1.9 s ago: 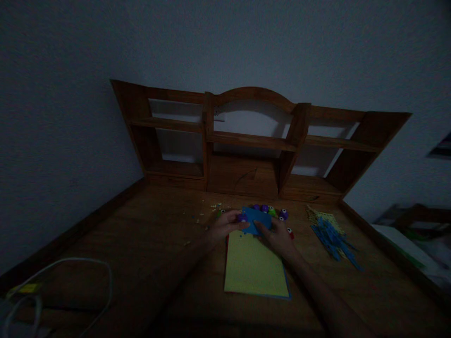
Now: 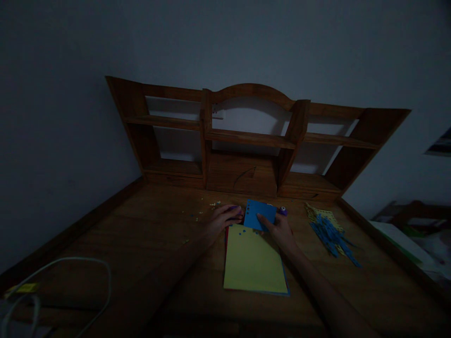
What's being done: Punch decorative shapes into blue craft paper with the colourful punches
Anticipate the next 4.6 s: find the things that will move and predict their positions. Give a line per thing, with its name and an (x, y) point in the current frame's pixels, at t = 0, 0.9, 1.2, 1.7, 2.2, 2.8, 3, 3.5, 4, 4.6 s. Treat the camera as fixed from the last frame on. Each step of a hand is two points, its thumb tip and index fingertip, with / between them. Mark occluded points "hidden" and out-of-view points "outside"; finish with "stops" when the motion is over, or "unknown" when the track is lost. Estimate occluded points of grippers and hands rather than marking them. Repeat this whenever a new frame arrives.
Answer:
blue craft paper square: (259, 215) (264, 211) stops
left hand: (239, 209)/(242, 210) (235, 206)/(238, 206) (235, 206)/(238, 206) (233, 204)/(236, 205) (230, 201)/(234, 204) (229, 200)/(235, 207) stops
right hand: (261, 216)/(264, 225) (265, 211)/(269, 221) (265, 211)/(268, 222) (264, 212)/(267, 221) (268, 210)/(269, 218) (268, 210)/(269, 216) (269, 210)/(269, 215) (270, 210)/(270, 216) (268, 211)/(269, 217) (265, 214)/(268, 223)

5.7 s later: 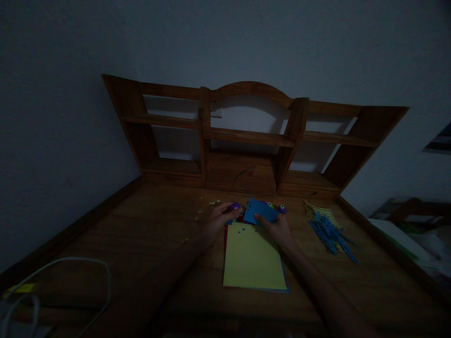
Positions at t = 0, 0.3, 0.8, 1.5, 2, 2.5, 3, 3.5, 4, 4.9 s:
purple craft punch: (235, 207) (239, 213) (241, 215) (240, 215) (240, 214) (241, 214) (241, 215) (243, 217) stops
left hand: (241, 211)/(242, 209) (246, 217)/(245, 213) (249, 223)/(245, 217) (248, 221)/(244, 215) (247, 223)/(245, 213) (247, 223)/(245, 212) (248, 226)/(247, 213) (250, 228)/(247, 216) (250, 227)/(246, 218) (250, 226)/(246, 219)
right hand: (258, 215)/(259, 214) (258, 216)/(259, 218) (258, 215)/(261, 219) (258, 217)/(259, 217) (259, 214)/(260, 211) (259, 215)/(258, 214) (257, 217)/(256, 215) (256, 218)/(257, 219) (255, 220)/(261, 226) (254, 219)/(263, 226)

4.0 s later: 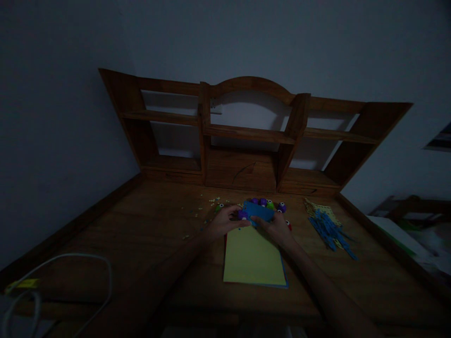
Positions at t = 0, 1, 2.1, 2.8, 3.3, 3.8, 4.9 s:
purple craft punch: (242, 215) (243, 215) (243, 215) (241, 216) (240, 216) (240, 213) (227, 202)
left hand: (250, 224)/(246, 215) (250, 223)/(246, 216) (250, 224)/(246, 216) (249, 224)/(245, 218) (248, 223)/(244, 219) (248, 221)/(245, 215) (226, 194)/(232, 204)

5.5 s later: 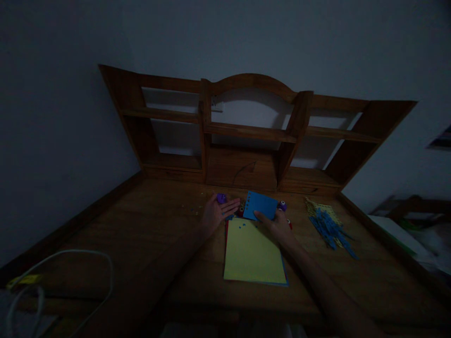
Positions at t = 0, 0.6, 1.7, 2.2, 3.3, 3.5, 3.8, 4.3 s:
blue craft paper square: (260, 207) (260, 207) (260, 207) (269, 201) (280, 195) (285, 194) (292, 196) (304, 197)
purple craft punch: (221, 199) (221, 196) (225, 198) (230, 209) stops
left hand: (218, 193)/(228, 199) (216, 190)/(227, 199) (222, 189)/(230, 200) (236, 207)/(235, 213) (234, 211)/(230, 208) (233, 211)/(229, 207) (235, 209)/(227, 204) (237, 204)/(228, 199)
right hand: (258, 212)/(259, 216) (258, 213)/(258, 214) (258, 212)/(261, 219) (266, 206)/(268, 209) (276, 202)/(276, 207) (281, 200)/(283, 206) (290, 199)/(291, 208) (301, 199)/(300, 205)

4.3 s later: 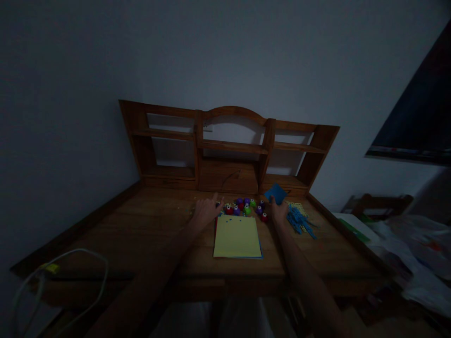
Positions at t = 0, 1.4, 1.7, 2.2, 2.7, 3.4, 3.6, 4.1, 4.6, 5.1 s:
blue craft paper square: (276, 194) (269, 192) (267, 191) (250, 190) (246, 199) (245, 201) stops
green craft punch: (252, 202) (250, 191) (240, 193) (222, 199) (217, 200) (225, 201) stops
left hand: (224, 201)/(217, 199) (251, 195)/(251, 190) (243, 196)/(244, 190) (228, 197)/(227, 201) (224, 194)/(226, 199) (230, 207)/(229, 200) (230, 206)/(229, 198) (230, 206)/(229, 200) stops
right hand: (273, 196)/(274, 202) (268, 193)/(267, 201) (265, 192)/(265, 200) (247, 194)/(251, 200) (244, 201)/(246, 207) (243, 203)/(245, 209) (243, 204)/(246, 210) stops

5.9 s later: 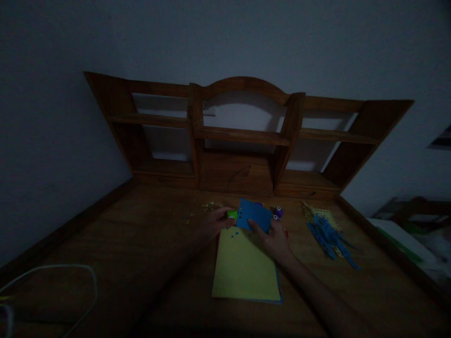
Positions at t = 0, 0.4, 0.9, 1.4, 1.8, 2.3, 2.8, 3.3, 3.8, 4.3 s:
left hand: (236, 221)/(237, 214) (235, 218)/(235, 213) (235, 221)/(236, 214) (241, 232)/(239, 221) (241, 232)/(239, 222) (240, 232)/(239, 223) (241, 231)/(239, 225) (240, 227)/(236, 222) (239, 230)/(237, 219) (233, 212)/(234, 213)

